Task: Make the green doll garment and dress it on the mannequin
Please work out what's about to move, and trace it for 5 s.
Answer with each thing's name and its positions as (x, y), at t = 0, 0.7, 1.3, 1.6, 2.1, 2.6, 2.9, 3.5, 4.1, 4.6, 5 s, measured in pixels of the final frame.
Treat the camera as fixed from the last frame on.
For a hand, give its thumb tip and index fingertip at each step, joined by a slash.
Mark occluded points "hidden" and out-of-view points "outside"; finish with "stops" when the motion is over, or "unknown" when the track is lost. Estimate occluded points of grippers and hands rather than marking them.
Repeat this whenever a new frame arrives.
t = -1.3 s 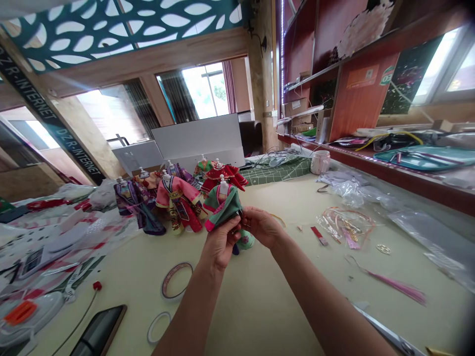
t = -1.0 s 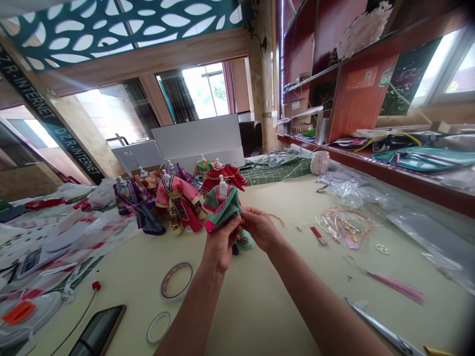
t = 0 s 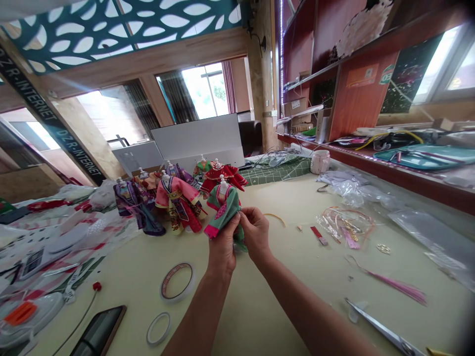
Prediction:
left hand: (241, 214)/(232, 209) (236, 213)/(234, 212) (230, 213)/(230, 215) (233, 213)/(226, 221) (233, 215)/(229, 217) (234, 215)/(229, 221) (234, 213)/(230, 221) (235, 211)/(230, 221) (236, 213)/(231, 226) (233, 213)/(232, 213) (232, 214)/(231, 212)

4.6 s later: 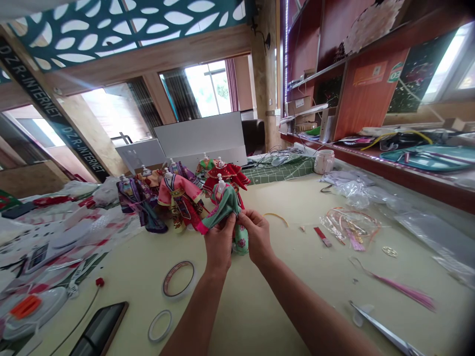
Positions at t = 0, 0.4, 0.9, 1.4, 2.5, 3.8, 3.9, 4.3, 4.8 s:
left hand: (236, 213)/(234, 212) (235, 214)/(234, 211) (236, 215)/(234, 213) (237, 214)/(230, 222) (210, 229)/(211, 227) (218, 215)/(212, 215) (224, 214)/(219, 217) (213, 213)/(216, 218) (221, 219)/(222, 226)
right hand: (240, 213)/(239, 216) (240, 214)/(239, 217) (241, 213)/(239, 216) (240, 214)/(247, 211) (252, 210)/(250, 208) (236, 216)/(236, 209) (233, 218)/(233, 214) (238, 206)/(235, 208) (230, 217)/(225, 220)

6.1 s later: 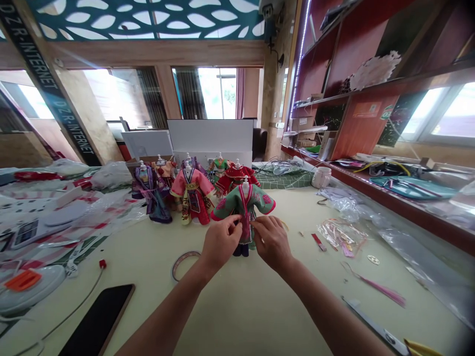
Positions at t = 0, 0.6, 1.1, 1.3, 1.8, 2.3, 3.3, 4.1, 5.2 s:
small white tape roll: hidden (166, 319) (179, 314) (230, 308) (246, 279) (250, 284) (248, 283) (246, 279) (241, 281)
left hand: (241, 224)/(243, 218) (181, 270)/(181, 266) (180, 320)/(182, 327) (225, 315)/(228, 319) (246, 283)/(251, 280) (253, 292)/(257, 296) (248, 288)/(254, 291) (249, 284)/(253, 284) (247, 282)/(246, 276)
right hand: (256, 229)/(248, 225) outside/(334, 339) outside (282, 336)/(274, 336) (253, 274)/(250, 268) (256, 276)/(252, 273) (254, 278)/(250, 276) (254, 281)/(248, 272) (253, 278)/(253, 286)

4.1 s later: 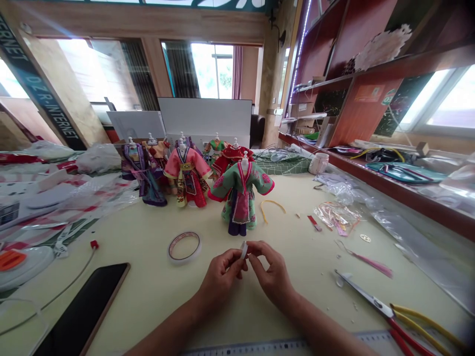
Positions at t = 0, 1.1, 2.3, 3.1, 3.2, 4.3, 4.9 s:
small white tape roll: (243, 253) (239, 255) (241, 266) (240, 266) (239, 267) stops
scissors with red and yellow handles: (384, 309) (384, 309) (383, 307) (348, 297) (340, 295) (285, 293) (281, 292)
left hand: (246, 258)/(250, 259) (244, 257)/(243, 252) (249, 266)/(247, 268) (247, 264)/(246, 268) stops
right hand: (252, 255)/(246, 247) (251, 253)/(251, 260) (419, 347)/(408, 331) unknown

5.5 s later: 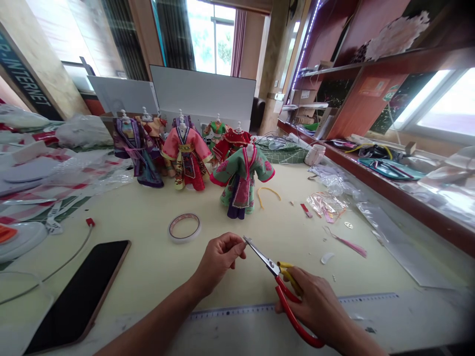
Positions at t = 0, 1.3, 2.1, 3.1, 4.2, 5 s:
small white tape roll: (237, 246) (198, 257) (168, 271) stops
scissors with red and yellow handles: (275, 269) (294, 282) (295, 317) (356, 270) (360, 266) (360, 266)
small snippet of white tape: (248, 240) (264, 249) (256, 303) (261, 239) (258, 225) hidden
left hand: (247, 242)/(245, 249) (202, 265)/(201, 257) (259, 304)/(258, 303) (262, 237)/(261, 238) (254, 226)/(254, 219) (247, 180)/(237, 170)
right hand: (278, 295)/(287, 289) (298, 313)/(308, 296) (311, 345)/(321, 328) (366, 283)/(364, 277) (264, 225)/(265, 231) (258, 182)/(258, 187)

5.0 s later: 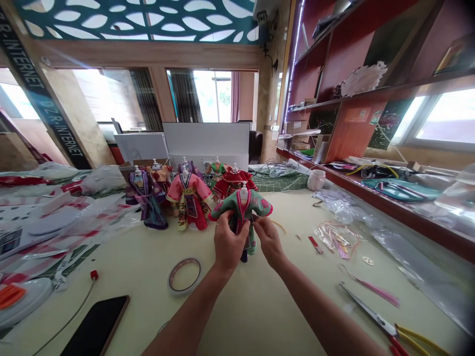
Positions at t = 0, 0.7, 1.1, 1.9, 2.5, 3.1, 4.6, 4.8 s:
left hand: (245, 222)/(235, 212) (241, 223)/(234, 218) (229, 217)/(229, 226) (248, 219)/(244, 220) (252, 221)/(249, 223) (253, 222)/(252, 221) stops
right hand: (256, 222)/(257, 227) (257, 226)/(257, 230) (259, 225)/(259, 229) (258, 226)/(257, 227) (267, 223)/(266, 227) (256, 222)/(255, 226) stops

